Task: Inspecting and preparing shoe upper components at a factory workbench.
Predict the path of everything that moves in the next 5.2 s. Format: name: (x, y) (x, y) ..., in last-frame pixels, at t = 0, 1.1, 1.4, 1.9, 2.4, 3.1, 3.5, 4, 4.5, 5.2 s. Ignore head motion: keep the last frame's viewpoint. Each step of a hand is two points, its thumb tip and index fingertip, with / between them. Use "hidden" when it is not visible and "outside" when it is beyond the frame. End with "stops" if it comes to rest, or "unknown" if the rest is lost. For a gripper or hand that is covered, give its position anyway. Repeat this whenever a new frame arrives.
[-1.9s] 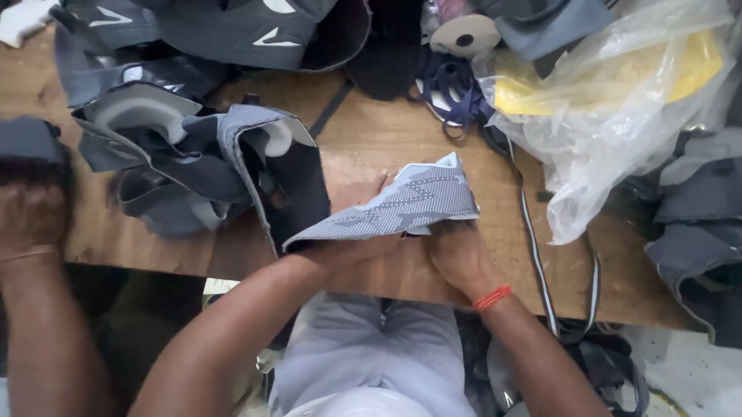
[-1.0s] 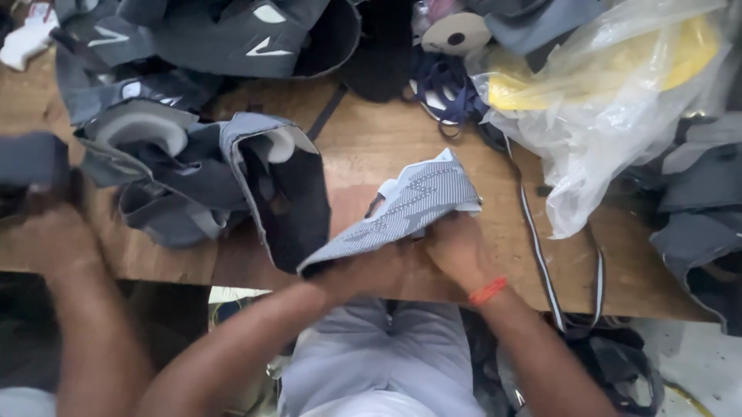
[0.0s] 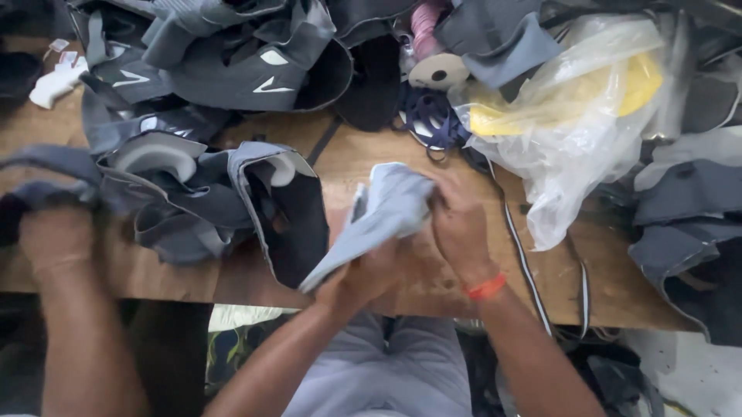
light grey patterned knit shoe upper: (377, 217) (431, 207) (432, 207) (433, 210) (429, 212) (438, 219) (433, 220) (427, 223) (471, 247) hidden
left hand: (409, 246)/(405, 216) (388, 222)/(391, 217) (390, 223)/(397, 213) (393, 252)/(396, 233) (408, 271)/(400, 225) (407, 298)/(402, 242) (409, 306)/(392, 272) (413, 310)/(401, 289) (396, 218)/(409, 195) (331, 256)/(301, 241)
right hand: (432, 192)/(421, 171) (409, 211)/(408, 188) (414, 205)/(412, 196) (427, 223)/(413, 201) (421, 263)/(403, 233) (403, 230)/(398, 218) (385, 242)/(376, 224) (384, 245)/(371, 227) (349, 294)/(343, 271) (372, 286)/(366, 268)

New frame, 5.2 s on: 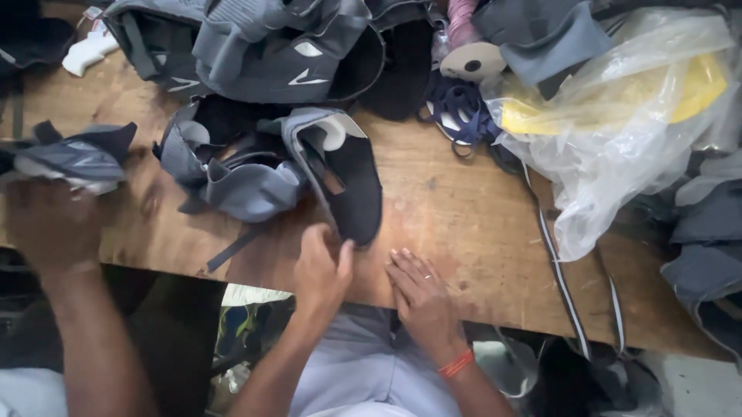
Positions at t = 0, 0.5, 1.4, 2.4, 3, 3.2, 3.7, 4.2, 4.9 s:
grey shoe upper with white V logo: (336, 171) (336, 171) (318, 163) (429, 255) (397, 204) (409, 204) (448, 175) (443, 184) (447, 175)
left hand: (354, 250)/(325, 233) (342, 235)/(304, 216) (309, 210)/(299, 198) (378, 181)/(368, 139) (408, 235)/(413, 215) (406, 230)/(411, 210) (435, 190)/(432, 188) (423, 227)/(422, 227) (441, 224)/(438, 196)
right hand: (393, 283)/(388, 264) (447, 338)/(451, 333) unknown

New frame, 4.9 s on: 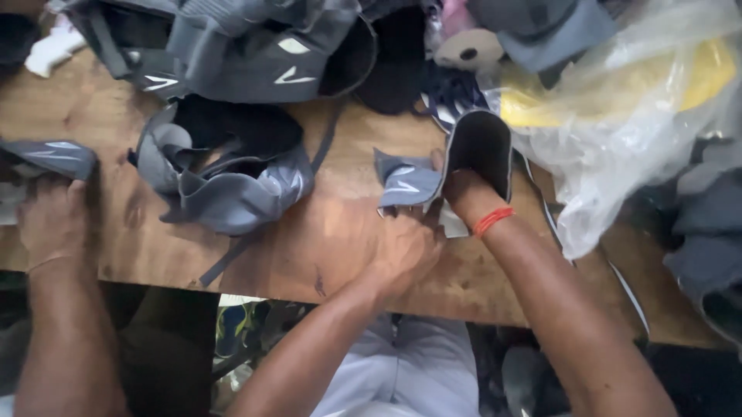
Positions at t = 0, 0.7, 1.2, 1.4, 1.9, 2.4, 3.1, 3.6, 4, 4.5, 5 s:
grey shoe upper with white V logo: (446, 171) (435, 180) (436, 203) (438, 193) (441, 186) (419, 205) (411, 196) (431, 237) (432, 221) (436, 216) (436, 208)
left hand: (441, 226)/(438, 195) (441, 236)/(440, 216) (431, 231)/(440, 200) (431, 230)/(433, 208) (423, 249)/(425, 243) (403, 233)/(412, 223) (398, 217)/(405, 202) (421, 230)/(420, 219) (420, 270)/(428, 255) (419, 281)/(417, 269) (447, 283)/(448, 271)
right hand: (450, 183)/(440, 159) (442, 216)/(439, 208) (438, 219)/(437, 189) (444, 234)/(438, 207) (436, 255)/(432, 241) (423, 240)/(428, 202) (425, 241)/(422, 232) (437, 254)/(422, 219) (449, 245)/(449, 241) (463, 252)/(453, 224) (410, 242)/(408, 226)

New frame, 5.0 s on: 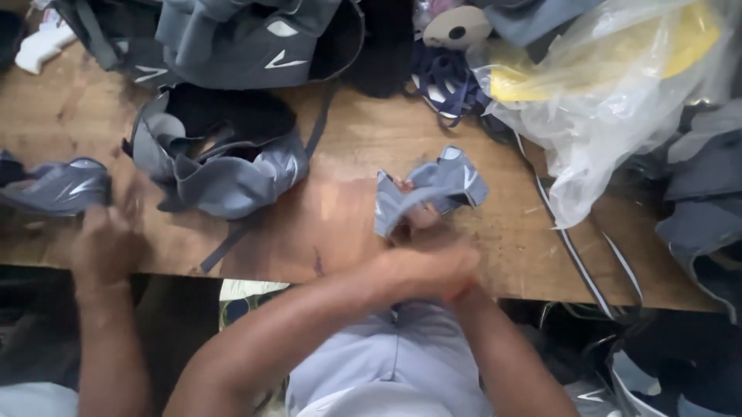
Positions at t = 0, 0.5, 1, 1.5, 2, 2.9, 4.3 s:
grey shoe upper with white V logo: (429, 192) (374, 177) (382, 198) (397, 199) (403, 204) (392, 196) (395, 193)
left hand: (440, 266)/(442, 255) (374, 188)/(380, 163) (395, 206)/(400, 183) (412, 189)/(410, 175) (412, 201)/(412, 178) (390, 236)/(396, 190) (405, 255)/(402, 242)
right hand: (403, 226)/(402, 211) (405, 203)/(401, 190) (408, 221)/(408, 211) (423, 227)/(425, 221) (429, 233)/(433, 230) (391, 254)/(395, 216) (397, 214)/(394, 197)

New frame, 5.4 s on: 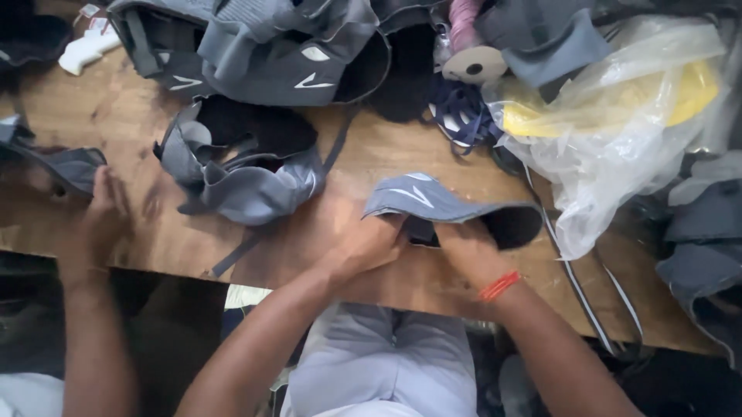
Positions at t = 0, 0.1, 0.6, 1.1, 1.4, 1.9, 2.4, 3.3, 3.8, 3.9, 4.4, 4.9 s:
grey shoe upper with white V logo: (446, 208) (446, 213) (444, 208) (447, 211) (453, 210) (453, 218) (457, 220) (450, 223) (457, 211) (443, 221) (443, 211) (439, 213)
left hand: (405, 232)/(411, 205) (405, 225)/(410, 206) (414, 219)/(421, 197) (404, 235)/(405, 231) (411, 228)/(412, 222) (412, 243)/(420, 222) (431, 266)/(429, 219) (436, 296)/(432, 251) (446, 286)/(434, 256) (445, 287)/(426, 262) (441, 288)/(413, 264) (429, 263)/(440, 237)
right hand: (440, 229)/(429, 199) (435, 214)/(431, 191) (423, 225)/(425, 187) (430, 208)/(428, 188) (434, 214)/(437, 195) (442, 218)/(440, 200) (443, 233)/(438, 215) (434, 236)/(433, 224) (430, 229)/(429, 213) (425, 236)/(422, 216) (416, 228)/(410, 210) (407, 259)/(401, 226)

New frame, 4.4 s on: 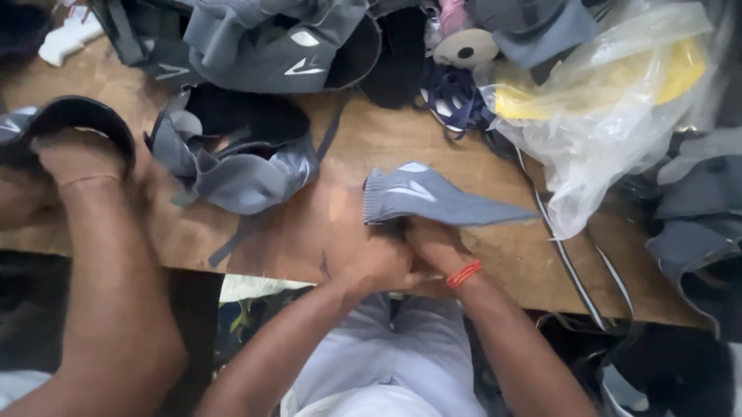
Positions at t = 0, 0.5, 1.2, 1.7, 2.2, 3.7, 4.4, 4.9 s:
grey shoe upper with white V logo: (435, 199) (430, 200) (467, 153) (448, 220) (428, 231) (454, 240) (453, 210) (415, 241)
left hand: (435, 276)/(407, 254) (421, 251)/(431, 225) (392, 203)/(379, 167) (441, 265)/(439, 227) (427, 256)/(433, 234) (468, 339)/(461, 287) (375, 215)/(405, 223) (302, 182)/(331, 231)
right hand: (408, 217)/(402, 200) (400, 248)/(393, 215) (416, 236)/(410, 208) (462, 236)/(470, 222) (451, 282)/(459, 270) (495, 243)/(489, 247) (421, 288)/(421, 272) (468, 288)/(480, 280)

